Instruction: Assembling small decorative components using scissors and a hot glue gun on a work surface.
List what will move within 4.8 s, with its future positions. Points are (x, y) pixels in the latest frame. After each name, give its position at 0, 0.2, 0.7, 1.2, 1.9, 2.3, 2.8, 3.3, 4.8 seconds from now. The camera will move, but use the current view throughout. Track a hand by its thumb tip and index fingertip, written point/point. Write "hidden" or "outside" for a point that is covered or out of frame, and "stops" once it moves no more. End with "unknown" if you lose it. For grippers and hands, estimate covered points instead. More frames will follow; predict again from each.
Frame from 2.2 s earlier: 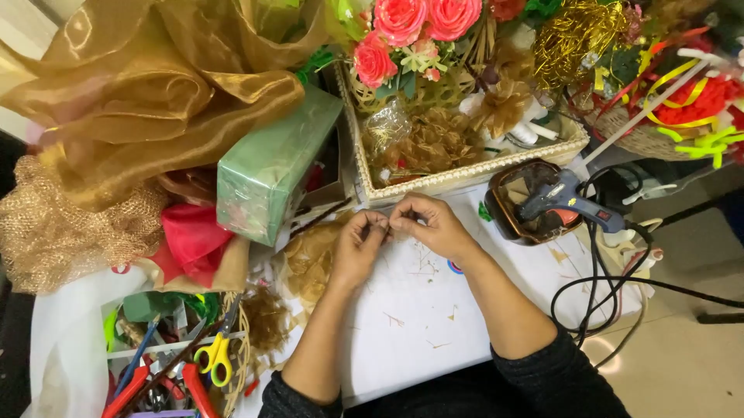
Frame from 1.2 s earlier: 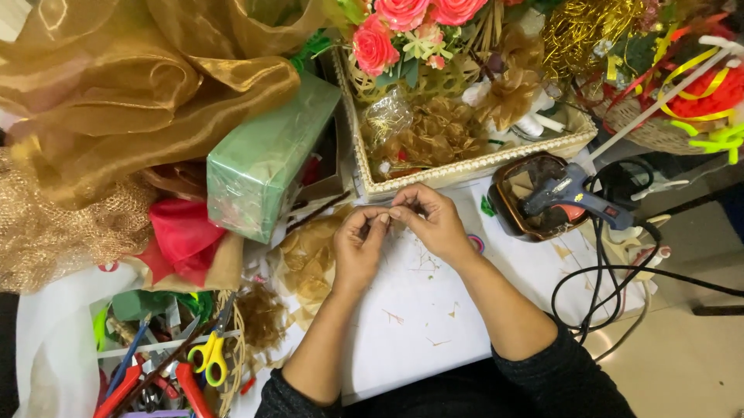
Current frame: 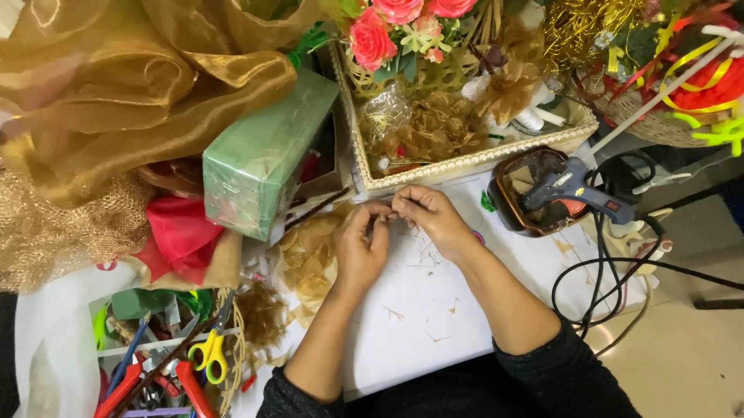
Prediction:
small blue-handled scissors: (478, 239) (478, 239) (478, 239) (478, 239) (478, 239) (478, 239) (478, 239) (452, 239) (403, 234)
small gold organza piece: (391, 215) (389, 216) (384, 214) (381, 211) (387, 209) (388, 209) (379, 213) (383, 212) (375, 208)
left hand: (381, 216)/(388, 213) (387, 218)/(387, 214) (377, 218)/(380, 216) (366, 212)/(370, 215) (370, 205)/(374, 199) (391, 214)/(377, 193) (377, 204)/(372, 196) (382, 208)/(381, 198) (372, 206)/(366, 181)
right hand: (394, 200)/(392, 206) (390, 205)/(388, 208) (386, 206)/(386, 207) (400, 197)/(401, 199) (402, 193)/(401, 198) (397, 194)/(396, 199) (390, 227)/(388, 216) (464, 251)/(469, 234) (410, 244)/(399, 215)

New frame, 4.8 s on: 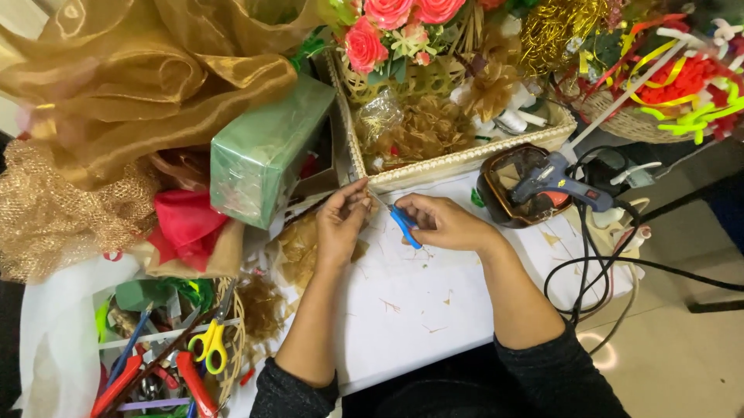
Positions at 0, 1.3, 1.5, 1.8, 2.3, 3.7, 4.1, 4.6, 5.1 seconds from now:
left hand: (368, 202)/(363, 179) (368, 202)/(357, 178) (369, 201)/(358, 178) (368, 202)/(362, 179) (370, 201)/(361, 180) (368, 204)/(363, 180) (363, 201)/(360, 182) (368, 204)/(363, 182) (378, 205)/(377, 192)
right hand: (405, 238)/(394, 210) (402, 247)/(392, 230) (401, 243)/(392, 224) (403, 243)/(392, 217) (402, 237)/(392, 202) (401, 242)/(387, 215) (400, 243)/(390, 222) (399, 243)/(390, 223) (395, 239)/(386, 214)

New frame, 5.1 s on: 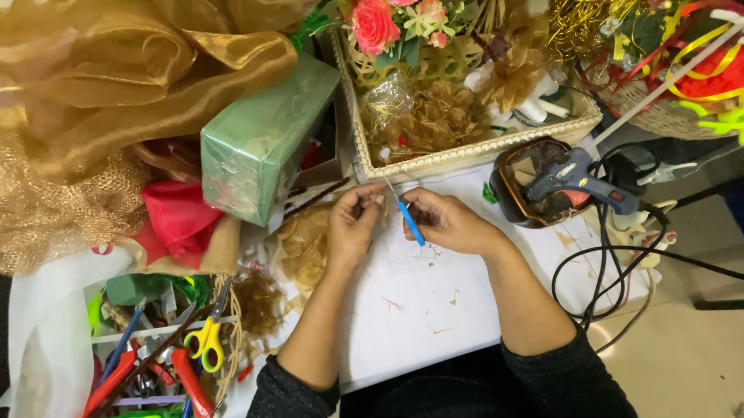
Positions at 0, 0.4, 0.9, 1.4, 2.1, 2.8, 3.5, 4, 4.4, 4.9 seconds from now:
small blue-handled scissors: (405, 211) (409, 208) (410, 198) (418, 190) (421, 192) (405, 226) (401, 219) (401, 217) (422, 189) (411, 195)
small gold organza piece: (382, 207) (384, 211) (395, 207) (393, 208) (384, 197) (375, 197) (384, 197) (384, 197) (396, 199) (389, 206)
left hand: (384, 199)/(383, 185) (380, 195)/(380, 187) (395, 201)/(393, 195) (385, 193)/(384, 189) (372, 193)/(376, 193) (365, 189)/(368, 189) (374, 195)/(376, 194) (372, 193)/(374, 194) (382, 199)/(384, 198) (383, 198)/(384, 196)
right hand: (401, 236)/(393, 209) (402, 228)/(397, 200) (395, 213)/(405, 178) (399, 207)/(413, 173) (404, 208)/(413, 175) (407, 249)/(404, 235) (402, 242)/(400, 225) (401, 239)/(400, 222) (411, 207)/(418, 170) (415, 209)/(413, 176)

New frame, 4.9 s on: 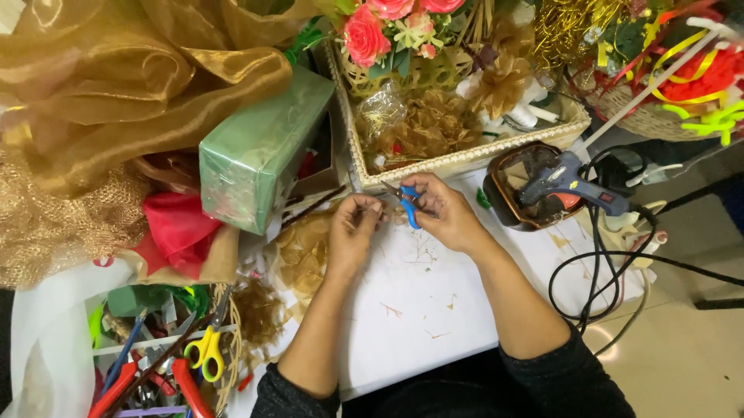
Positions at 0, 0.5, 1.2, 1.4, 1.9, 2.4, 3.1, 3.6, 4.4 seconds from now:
small blue-handled scissors: (406, 201) (422, 138) (412, 178) (409, 178) (406, 204) (404, 224) (405, 232) (397, 230) (396, 225)
thin needle and thread: hidden hidden hidden hidden hidden hidden hidden (395, 126) (409, 50)
left hand: (378, 204)/(379, 202) (395, 218)/(401, 211) (364, 202)/(350, 177) (367, 192)/(351, 161) (368, 193)/(357, 160) (375, 193)/(378, 165) (408, 177)/(422, 156) (390, 128)/(394, 119) (398, 48)/(408, 42)
right hand: (409, 215)/(406, 182) (413, 152)/(432, 116) (403, 199)/(411, 162) (401, 198)/(410, 162) (418, 220)/(406, 188) (425, 236)/(406, 213) (419, 242)/(406, 226) (417, 244)/(398, 221) (420, 240)/(397, 222)

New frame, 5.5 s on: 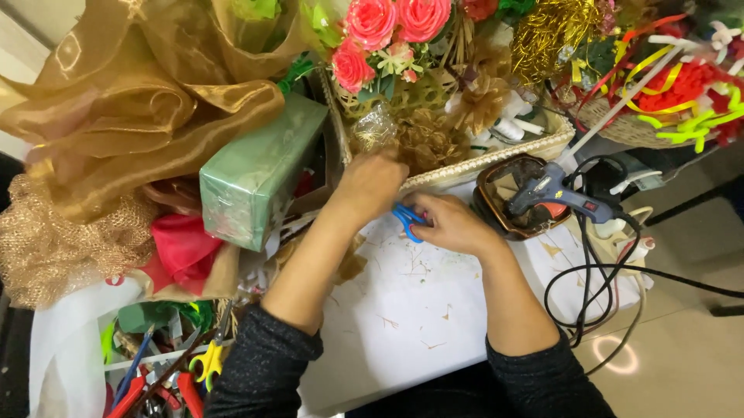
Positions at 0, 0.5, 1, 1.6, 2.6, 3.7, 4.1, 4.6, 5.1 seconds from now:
small blue-handled scissors: (405, 217) (405, 211) (404, 234) (414, 236) stops
thin needle and thread: hidden hidden hidden (397, 219) hidden (372, 209) stops
left hand: (395, 186)/(399, 187) (384, 98)/(389, 98) (399, 185)/(404, 180) (393, 217)/(393, 199) (395, 234)/(393, 223) (369, 208)/(366, 197) (358, 205)/(354, 193) stops
right hand: (411, 231)/(406, 209) (412, 229)/(403, 202) (416, 248)/(402, 225) (425, 246)/(421, 237) (357, 188)/(358, 182) (381, 207)/(370, 197) (383, 207)/(379, 203) (388, 210)/(388, 210) (387, 208)/(387, 210)

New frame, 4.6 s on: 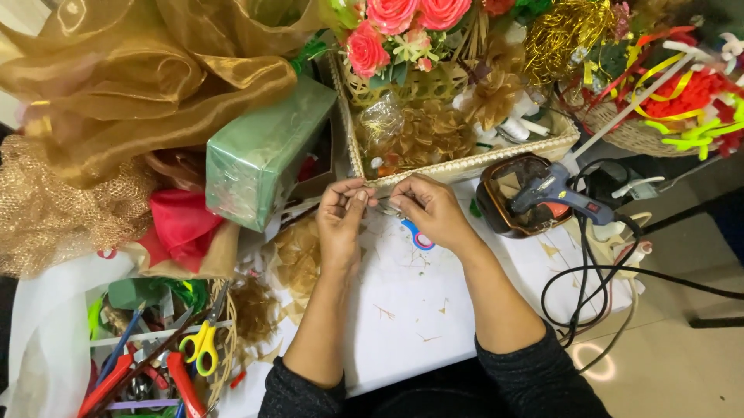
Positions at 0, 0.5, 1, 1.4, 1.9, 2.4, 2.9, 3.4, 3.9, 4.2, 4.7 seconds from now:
thin needle and thread: (380, 199) (381, 199) (379, 198) (380, 198) (380, 192) (389, 201) (386, 200) (394, 198) (395, 200) (394, 202) (391, 213)
left hand: (364, 192)/(360, 179) (363, 193)/(358, 179) (376, 198)/(374, 186) (377, 199)/(375, 189) (357, 191)/(355, 181) (386, 199)/(387, 194) (381, 197)/(381, 202) (331, 235)/(324, 213) (326, 226)/(317, 216) (320, 212)/(323, 201) (355, 211)/(352, 178)
right hand: (394, 200)/(394, 200) (394, 197)/(394, 199) (385, 202)/(377, 191) (388, 204)/(389, 201) (402, 192)/(399, 194) (396, 201)/(395, 201) (396, 202)/(393, 199) (402, 199)/(398, 197) (403, 201)/(398, 198) (398, 203)/(396, 201) (398, 213)/(398, 209)

